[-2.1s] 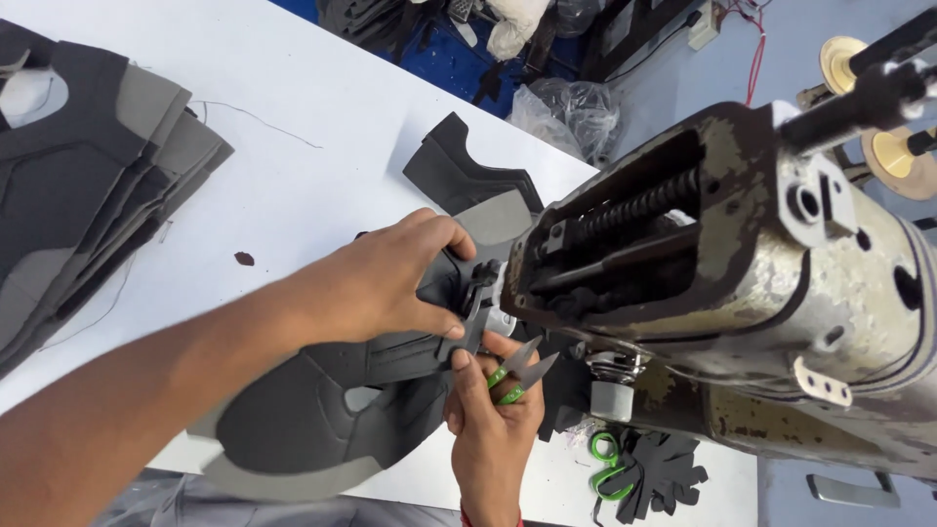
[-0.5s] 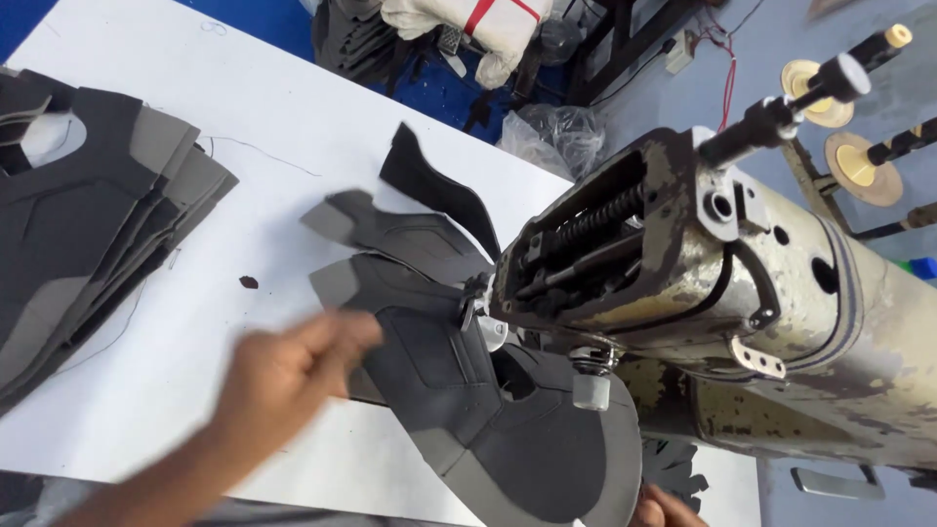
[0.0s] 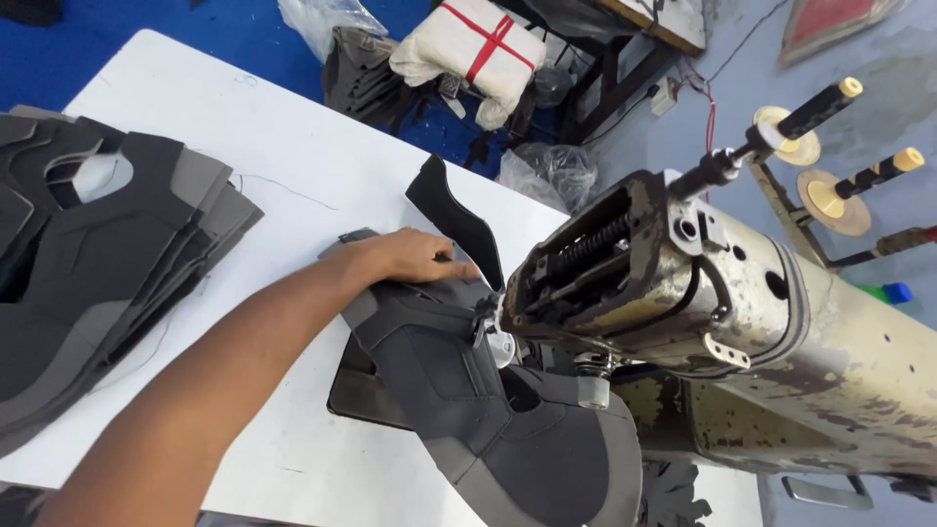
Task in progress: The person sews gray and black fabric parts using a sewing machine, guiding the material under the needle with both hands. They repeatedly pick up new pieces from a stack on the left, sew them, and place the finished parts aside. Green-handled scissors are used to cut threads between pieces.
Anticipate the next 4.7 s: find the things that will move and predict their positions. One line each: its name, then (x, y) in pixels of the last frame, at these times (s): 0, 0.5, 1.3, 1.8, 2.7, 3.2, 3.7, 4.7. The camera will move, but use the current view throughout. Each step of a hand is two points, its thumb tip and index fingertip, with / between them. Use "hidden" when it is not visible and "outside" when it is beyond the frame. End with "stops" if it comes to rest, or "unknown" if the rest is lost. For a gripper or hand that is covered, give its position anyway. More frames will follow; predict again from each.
green-handled thread snips: hidden hidden (410, 338) (353, 343) (534, 430) (535, 420) (546, 372) (547, 369)
gray and black shoe upper: (490, 403) (490, 403) (490, 403) (490, 403) (480, 375) (484, 370) (475, 343) (455, 339)
gray and black shoe upper: (447, 263) (330, 158) (392, 153) (439, 123) hidden hidden hidden hidden
left hand: (469, 276)/(441, 259) (360, 178)/(309, 149) (443, 201)/(390, 162) (448, 142)/(410, 58) (452, 404)/(447, 366) (452, 393)/(454, 337) (468, 355)/(475, 317) (385, 313)/(389, 301)

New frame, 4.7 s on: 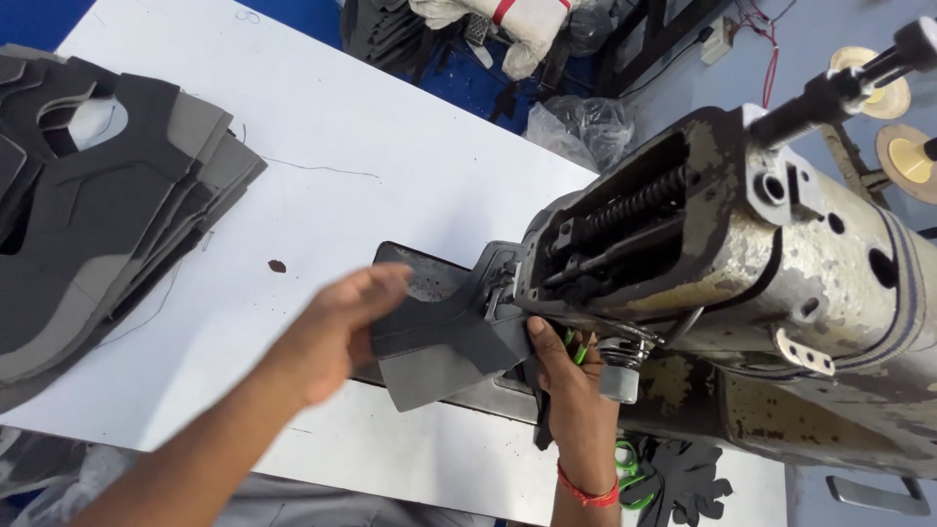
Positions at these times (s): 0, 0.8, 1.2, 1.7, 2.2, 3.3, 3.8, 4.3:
green-handled thread snips: (577, 347) (572, 364) (574, 380) (570, 380) (565, 383) (559, 351) (508, 446) (509, 438)
gray and black shoe upper: (476, 310) (526, 325) (525, 328) (510, 334) (512, 336) (540, 295) (437, 371) (437, 371)
left hand: (398, 280)/(405, 265) (472, 300)/(468, 223) (481, 359)/(486, 284) (480, 352)/(452, 355) (471, 334)/(462, 355) (477, 280)/(470, 297) (446, 458)/(462, 453) (511, 414)/(503, 414)
right hand: (539, 337)/(528, 328) (535, 338)/(542, 320) (539, 356)/(544, 330) (533, 355)/(539, 330) (530, 359)/(539, 333) (533, 330)/(542, 307) (497, 431)/(492, 420) (503, 418)/(501, 417)

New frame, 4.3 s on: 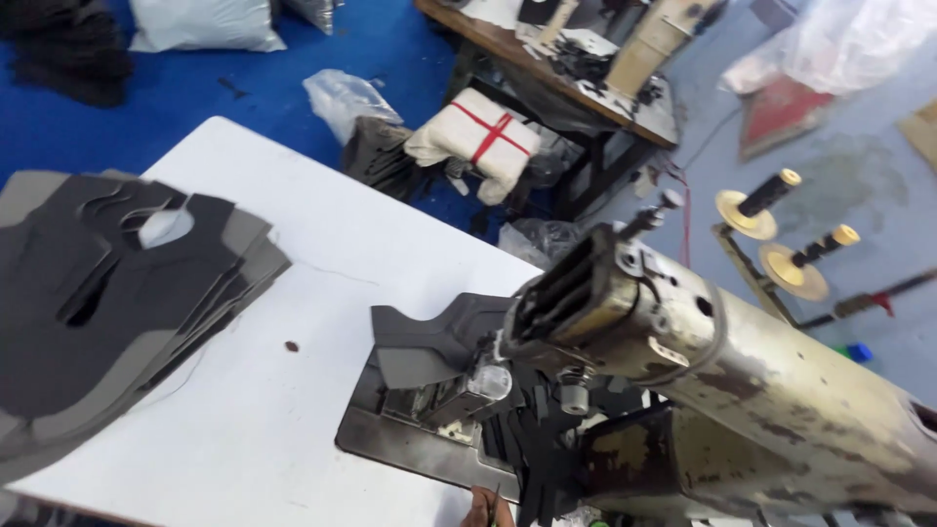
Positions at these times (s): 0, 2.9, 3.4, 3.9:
green-handled thread snips: (489, 509) (473, 411) (523, 444) (533, 448)
black Y-shaped fabric piece: hidden hidden (512, 477) (513, 497)
right hand: (483, 488)/(481, 488) (462, 408)/(470, 394) (512, 446)/(534, 426) (521, 468)/(540, 457)

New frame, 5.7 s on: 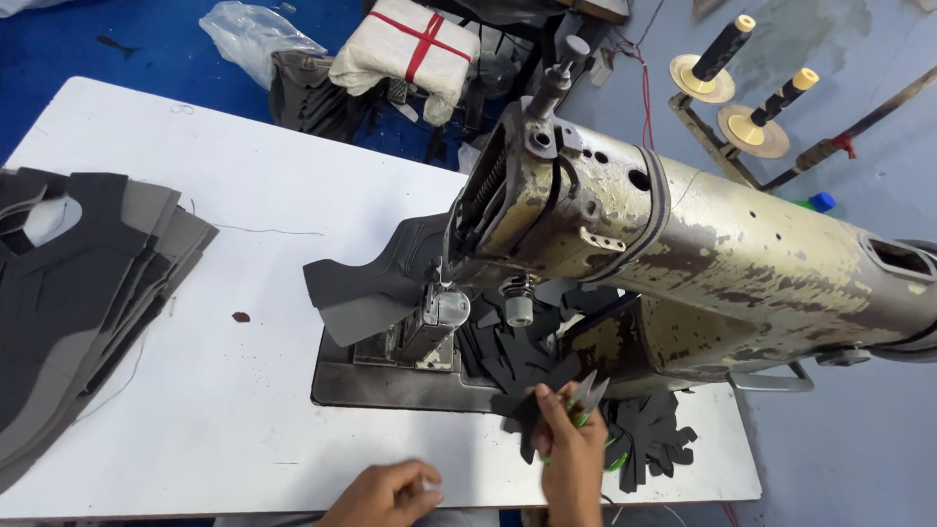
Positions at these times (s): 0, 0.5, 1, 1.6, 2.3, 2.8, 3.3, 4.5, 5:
green-handled thread snips: (584, 401) (488, 421) (488, 429) (522, 437) (655, 429) (529, 401) (532, 377) (504, 420) (528, 431)
black Y-shaped fabric piece: (524, 413) (448, 415) (405, 392) (449, 453) (645, 417) hidden hidden hidden hidden
black Y-shaped fabric piece: hidden (530, 390) (530, 390) (530, 390) (530, 390) (520, 405) (525, 398) (456, 383) (427, 409)
left hand: (435, 501)/(431, 499) (428, 448)/(419, 419) (374, 394)/(376, 399) (440, 489)/(433, 484) (375, 459)/(368, 467) (381, 455)/(378, 454) (383, 458)/(379, 454) (427, 412)/(434, 406) (390, 407)/(398, 403)
right hand: (544, 390)/(551, 403) (474, 404)/(477, 424) (449, 427)/(454, 419) (487, 433)/(492, 413) (667, 413)/(652, 401) (515, 401)/(528, 391) (520, 382)/(536, 370) (487, 399)/(482, 405) (511, 416)/(502, 402)

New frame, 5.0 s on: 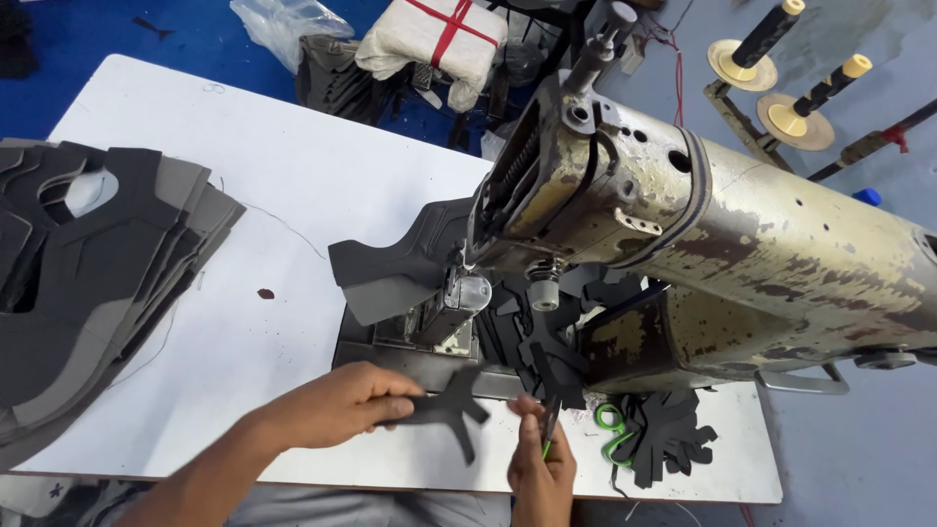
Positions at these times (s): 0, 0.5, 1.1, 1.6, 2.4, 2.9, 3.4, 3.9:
green-handled thread snips: (548, 432) (507, 434) (555, 375) (518, 429) (670, 461) (560, 405) (571, 451) hidden
black Y-shaped fabric piece: (451, 405) (453, 406) (409, 392) (465, 410) (669, 431) hidden hidden hidden
black Y-shaped fabric piece: hidden hidden hidden (562, 392) (562, 392) (556, 413) (545, 388) hidden
left hand: (413, 402)/(420, 399) (415, 407)/(424, 406) (414, 421)/(428, 432) (459, 440)/(468, 455) (404, 478)/(405, 481) (402, 456)/(400, 464) (474, 370)/(496, 384) (433, 383)/(442, 389)
right hand: (532, 416)/(522, 402) (475, 438)/(476, 407) (515, 368)/(515, 367) (472, 417)/(477, 432) (650, 443)/(653, 433) (553, 409)/(570, 408) (542, 425)/(543, 419) unknown

